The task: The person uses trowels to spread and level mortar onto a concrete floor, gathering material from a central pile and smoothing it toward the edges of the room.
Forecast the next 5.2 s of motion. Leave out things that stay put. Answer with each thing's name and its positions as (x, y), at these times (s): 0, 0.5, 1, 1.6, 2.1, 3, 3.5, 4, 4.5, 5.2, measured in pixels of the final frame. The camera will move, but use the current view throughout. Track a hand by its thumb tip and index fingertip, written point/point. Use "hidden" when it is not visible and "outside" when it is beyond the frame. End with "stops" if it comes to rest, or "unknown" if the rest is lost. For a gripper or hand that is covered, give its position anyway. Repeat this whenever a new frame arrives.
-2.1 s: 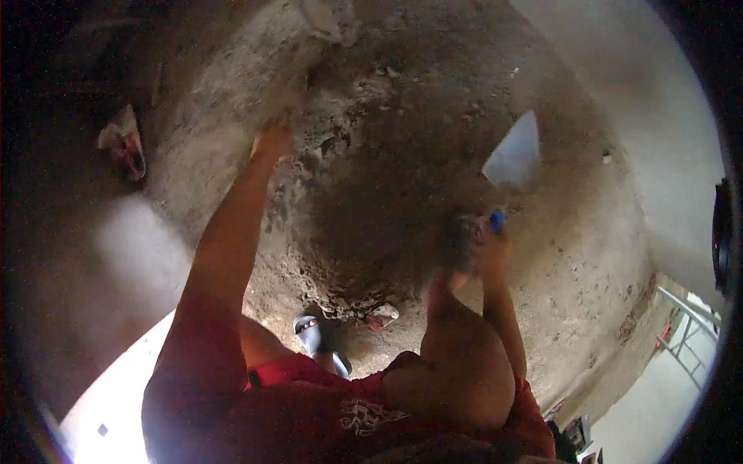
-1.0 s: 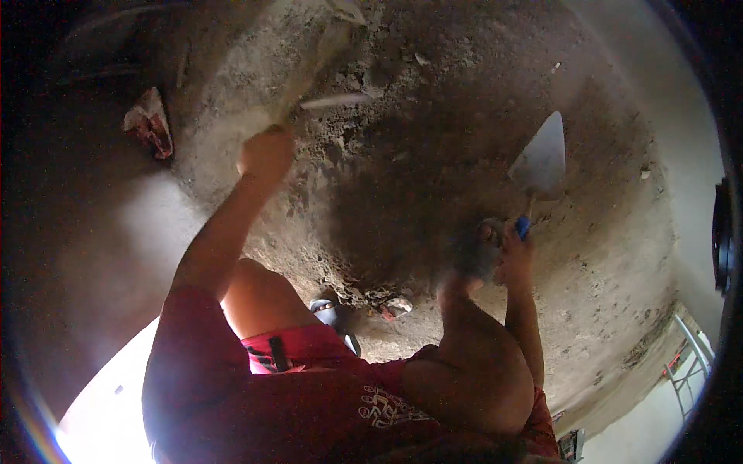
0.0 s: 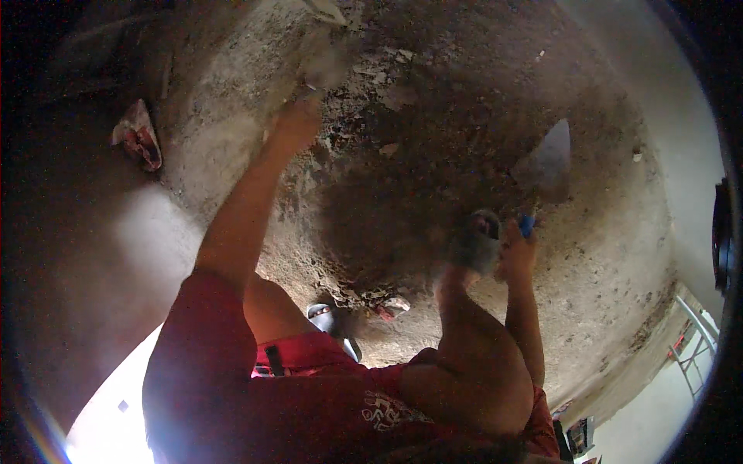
large trowel with blue-collared handle: (541, 177) (548, 173) (550, 82) (508, 79) (538, 110) (582, 319) outside (497, 448) outside outside
small trowel with wooden handle: (316, 84) (334, 99) (324, 99) (282, 107) (322, 140) (167, 270) (167, 364) hidden hidden hidden
left hand: (327, 117)/(326, 100) (323, 141)/(327, 115) (324, 145)/(327, 131) (294, 136)/(289, 123) (322, 185)/(323, 173) (176, 319)/(175, 305) (174, 381)/(169, 383) (409, 449)/(395, 453) (671, 402)/(667, 406) unknown
right hand: (511, 227)/(513, 230) (513, 218)/(525, 212) (537, 122)/(539, 136) (492, 115)/(495, 123) (515, 149)/(522, 153) (539, 414)/(560, 386) outside (462, 440)/(467, 433) (572, 453)/(568, 449) (501, 452)/(499, 451)

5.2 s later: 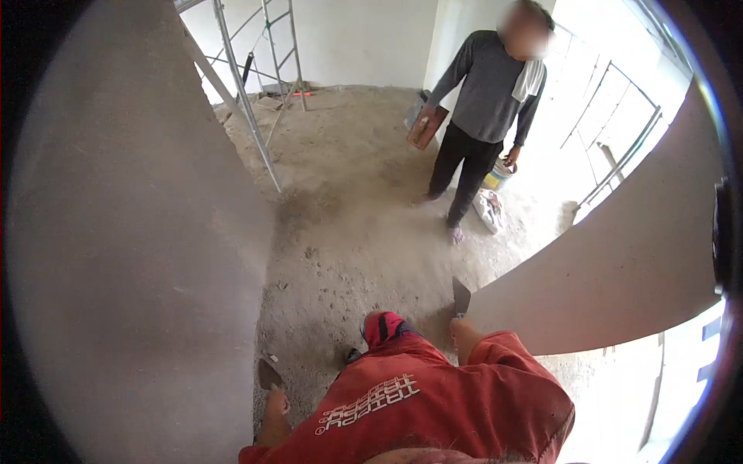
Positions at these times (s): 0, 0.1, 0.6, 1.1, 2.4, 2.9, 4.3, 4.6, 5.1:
large trowel with blue-collared handle: (461, 302) (461, 306) (452, 322) (455, 307) (245, 299) (346, 401) (347, 306) (349, 301) (302, 328)
small trowel with wooden handle: (271, 378) (265, 373) (283, 338) (301, 302) (408, 218) (450, 308) (467, 362) (472, 390) outside
left hand: (277, 386)/(282, 391) (273, 383)/(278, 389) (305, 363)/(305, 369) (284, 311)/(283, 315) (397, 208)/(396, 204) (447, 289)/(446, 284) (476, 351)/(479, 347) (469, 377)/(472, 374) outside
right hand: (451, 325)/(451, 327) (450, 329)/(449, 331) (444, 339)/(444, 341) (433, 322)/(433, 328) (266, 293)/(262, 290) (347, 376)/(342, 373) (369, 285)/(368, 281) (363, 296)/(365, 292) (332, 321)/(333, 317)

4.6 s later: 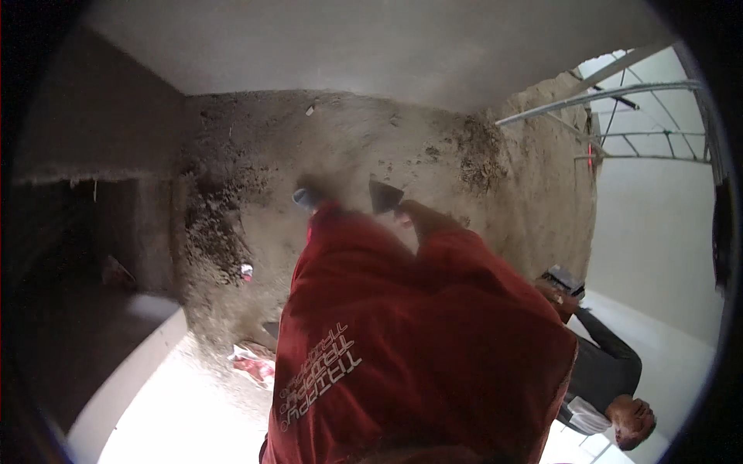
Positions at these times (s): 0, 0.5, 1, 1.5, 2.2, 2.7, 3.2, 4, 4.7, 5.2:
large trowel with blue-collared handle: (387, 200) (355, 145) (385, 211) (373, 175) (230, 88) (170, 192) (195, 151) (237, 156) (239, 116) (235, 155)
small trowel with wooden handle: (272, 331) (119, 238) (141, 210) (211, 198) (242, 201) (338, 278) (312, 269) (283, 259) (262, 254) (262, 254)
left hand: (286, 328)/(290, 331) (160, 261)/(163, 262) (152, 230)/(155, 237) (214, 216)/(216, 217) (255, 218)/(254, 220) (351, 272)/(361, 279) (366, 214)/(378, 214) (290, 268)/(291, 271) (247, 120)/(252, 124) (239, 158)/(247, 159)
right hand: (392, 216)/(395, 219) (364, 180)/(368, 181) (395, 248)/(405, 247) (380, 206)/(380, 212) (235, 90)/(245, 86) (197, 152)/(200, 143) (219, 135)/(223, 127) (257, 163)/(259, 159) (272, 147)/(266, 144) (268, 152)/(266, 155)

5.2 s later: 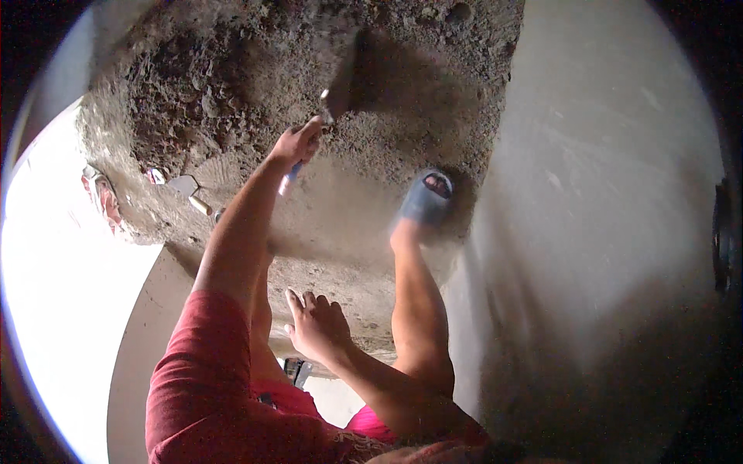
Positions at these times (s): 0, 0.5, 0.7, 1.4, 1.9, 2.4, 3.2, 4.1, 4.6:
large trowel with blue-collared handle: (333, 102) (308, 130) (279, 166) (286, 216) (214, 221) (249, 186) (303, 98) (258, 131) (377, 97)
left hand: (321, 123)/(321, 139) (288, 154)/(291, 154) (272, 183)/(277, 190) (252, 209)/(250, 200) (203, 238)/(195, 238) (220, 186)/(219, 178) (291, 134)/(290, 137) (271, 170)/(278, 179) (274, 276)/(284, 267)
right hand: (295, 325)/(296, 293) (285, 332)/(287, 303) (284, 337)/(287, 310) (278, 327)/(284, 303) (257, 273)/(266, 243) (265, 245)/(273, 231) (316, 242)/(338, 223) (315, 233)/(329, 220) (392, 186)/(384, 196)

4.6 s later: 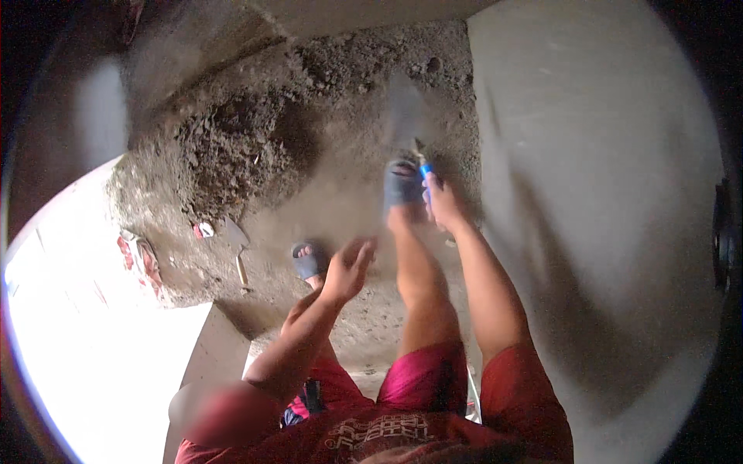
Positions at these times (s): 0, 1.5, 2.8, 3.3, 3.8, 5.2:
large trowel with blue-collared handle: (409, 128) (442, 89) (466, 92) (460, 101) (450, 90) (424, 104)
left hand: (371, 247)/(373, 245) (347, 184)/(344, 177) (343, 196)/(339, 188) (343, 191)/(339, 183) (342, 188)/(338, 182) (336, 191)/(333, 184)
right hand: (431, 176)/(425, 189) (445, 105)/(441, 122) (454, 131)/(463, 133) (462, 127)/(462, 144) (452, 116)/(458, 126) (425, 117)/(436, 130)

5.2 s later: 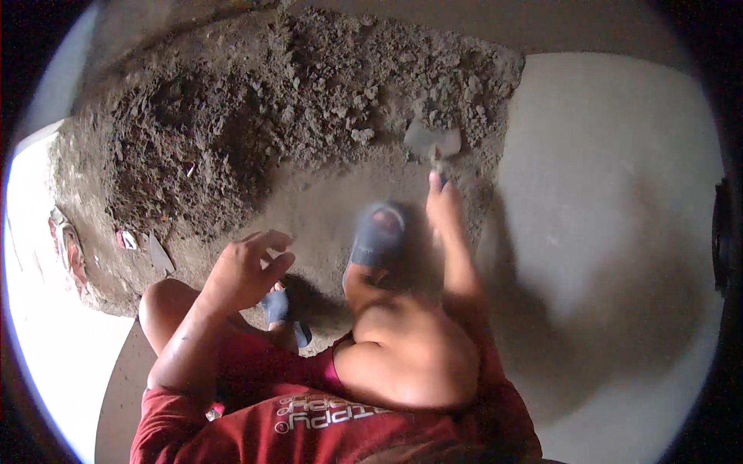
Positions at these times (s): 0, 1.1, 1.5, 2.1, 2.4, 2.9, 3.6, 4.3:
large trowel with blue-collared handle: (433, 143) (445, 157) (453, 117) (446, 102) (405, 134) (515, 141) (490, 135) (513, 117)
left hand: (285, 260)/(282, 244) (281, 256)/(276, 243) (291, 256)/(287, 243) (284, 255)/(278, 243) (286, 250)/(281, 237) (281, 251)/(276, 240) (278, 251)/(273, 239) (273, 250)/(268, 236)
right hand: (431, 162)/(437, 180) (436, 199)/(435, 215) (454, 149)/(455, 173) (441, 122)/(439, 147) (412, 182)/(424, 188) (482, 178)/(494, 180) (472, 189)/(482, 194) (488, 155)/(489, 160)

